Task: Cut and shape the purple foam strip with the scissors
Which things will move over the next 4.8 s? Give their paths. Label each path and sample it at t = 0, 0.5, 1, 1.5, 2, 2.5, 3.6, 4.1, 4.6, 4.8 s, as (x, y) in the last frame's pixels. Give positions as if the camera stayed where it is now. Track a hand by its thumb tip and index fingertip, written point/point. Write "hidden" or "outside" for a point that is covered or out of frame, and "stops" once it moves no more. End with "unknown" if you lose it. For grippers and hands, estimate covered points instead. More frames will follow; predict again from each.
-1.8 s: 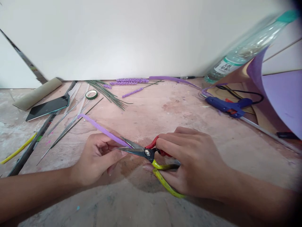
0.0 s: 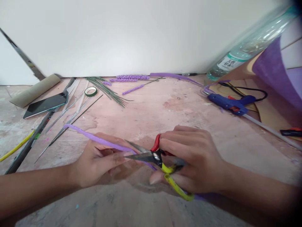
scissors with red and yellow handles: (160, 160) (163, 117) (161, 106) (164, 93) (203, 86) (211, 89) stops
long purple foam strip: (137, 156) (140, 164) (143, 165) (145, 168) (145, 166) (135, 166) (131, 189) (130, 193) (121, 204) (118, 205)
blue hot glue gun: (230, 105) (230, 105) (230, 105) (230, 105) (279, 100) (258, 103) stops
left hand: (134, 156)/(142, 155) (133, 155)/(135, 169) (135, 157)/(133, 171) (136, 158)/(132, 172) (136, 158)/(131, 172) (134, 154)/(127, 169) (114, 117)/(122, 130) (116, 118)/(123, 133) (118, 120)/(124, 143) (115, 117)/(123, 144)
right hand: (145, 168)/(165, 159) (157, 119)/(172, 124) (162, 107)/(165, 108) (156, 112)/(151, 103) (182, 97)/(189, 103) (132, 159)/(142, 172) outside/(166, 214) unknown

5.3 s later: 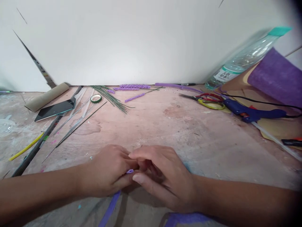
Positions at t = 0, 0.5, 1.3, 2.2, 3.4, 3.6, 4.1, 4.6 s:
scissors with red and yellow handles: (204, 100) (204, 100) (204, 100) (188, 109) (148, 155) (148, 155) (149, 155) (149, 157)
long purple foam strip: (109, 213) (96, 210) (122, 210) (118, 215) (114, 206) (112, 205) (108, 207) (106, 210)
left hand: (144, 176)/(140, 183) (140, 159)/(129, 166) (142, 166)/(132, 168) (131, 142)/(126, 148) (135, 153)/(137, 156) (136, 152)/(135, 159) (135, 150)/(134, 156) (136, 153)/(136, 157)
right hand: (135, 175)/(131, 164) (139, 148)/(145, 160) (135, 153)/(140, 162) (184, 100)/(182, 98) (153, 164)/(156, 161) (153, 161)/(159, 164) (156, 161)/(160, 165) (155, 162)/(156, 162)

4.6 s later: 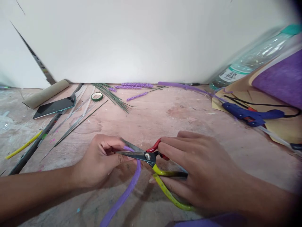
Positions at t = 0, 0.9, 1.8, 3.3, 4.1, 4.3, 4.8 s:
scissors with red and yellow handles: (153, 160) (153, 161) (153, 162) (164, 130) (191, 102) stops
long purple foam strip: (108, 218) (108, 219) (106, 223) (115, 222) outside outside (154, 180)
left hand: (139, 156)/(139, 159) (143, 161)/(139, 161) (140, 158)/(143, 160) (138, 155)/(139, 165) (124, 128)/(123, 141) (118, 121)/(121, 134) (106, 103)/(107, 113)
right hand: (159, 164)/(160, 164) (155, 164)/(161, 166) (155, 167)/(164, 166) (163, 134)/(173, 132) (136, 168)/(114, 148) (141, 147)/(121, 138) (167, 202)/(149, 199)

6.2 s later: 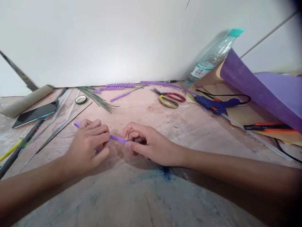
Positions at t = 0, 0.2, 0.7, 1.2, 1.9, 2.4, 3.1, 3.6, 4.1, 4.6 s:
scissors with red and yellow handles: (168, 98) (168, 98) (168, 98) (168, 98) (168, 98) (168, 98) (166, 97) (148, 119) (140, 157) (140, 164)
long purple foam strip: (79, 125) (74, 128) (69, 132) (65, 144) (65, 142) (148, 223) (84, 211) (98, 197) (99, 193) (91, 197)
left hand: (108, 141)/(104, 150) (110, 139)/(110, 146) (114, 149)/(118, 151) (118, 152)/(120, 157) (116, 137)/(118, 142) (111, 125)/(117, 129) (120, 159)/(118, 172) (118, 137)/(126, 148) (120, 147)/(120, 168) (122, 156)/(122, 175)
right hand: (127, 145)/(125, 140) (124, 143)/(126, 144) (121, 159)/(123, 155) (123, 150)/(125, 152) (129, 138)/(129, 141) (153, 148)/(153, 160) (163, 99)/(162, 95) (144, 123)/(145, 122) (136, 170)/(141, 154) (135, 179)/(143, 162)

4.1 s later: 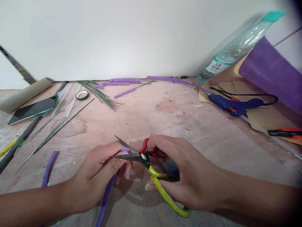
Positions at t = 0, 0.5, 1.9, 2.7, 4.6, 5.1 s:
scissors with red and yellow handles: (149, 165) (150, 173) (155, 174) stops
long purple foam strip: (102, 211) (92, 217) (87, 213) (92, 211) (97, 211) (97, 210)
left hand: (127, 154)/(127, 177) (129, 165)/(128, 187) (130, 155)/(133, 178) (126, 153)/(137, 175) (127, 155)/(131, 178) (128, 156)/(129, 182)
right hand: (144, 180)/(151, 162) (144, 191)/(154, 172) (148, 194)/(169, 189) (152, 183)/(158, 190) (146, 191)/(149, 190) (148, 189)/(151, 192)

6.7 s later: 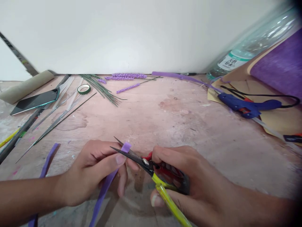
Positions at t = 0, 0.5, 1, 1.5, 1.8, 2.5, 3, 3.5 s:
long purple foam strip: (97, 207) (95, 208) (92, 209) (92, 209) (91, 209) (93, 207) (94, 208) (96, 208)
left hand: (128, 154)/(140, 172) (130, 155)/(139, 179) (129, 154)/(129, 178) (129, 153)/(128, 177) (129, 153)/(127, 179) (126, 149)/(129, 170) (128, 152)/(131, 176) (129, 155)/(129, 181)

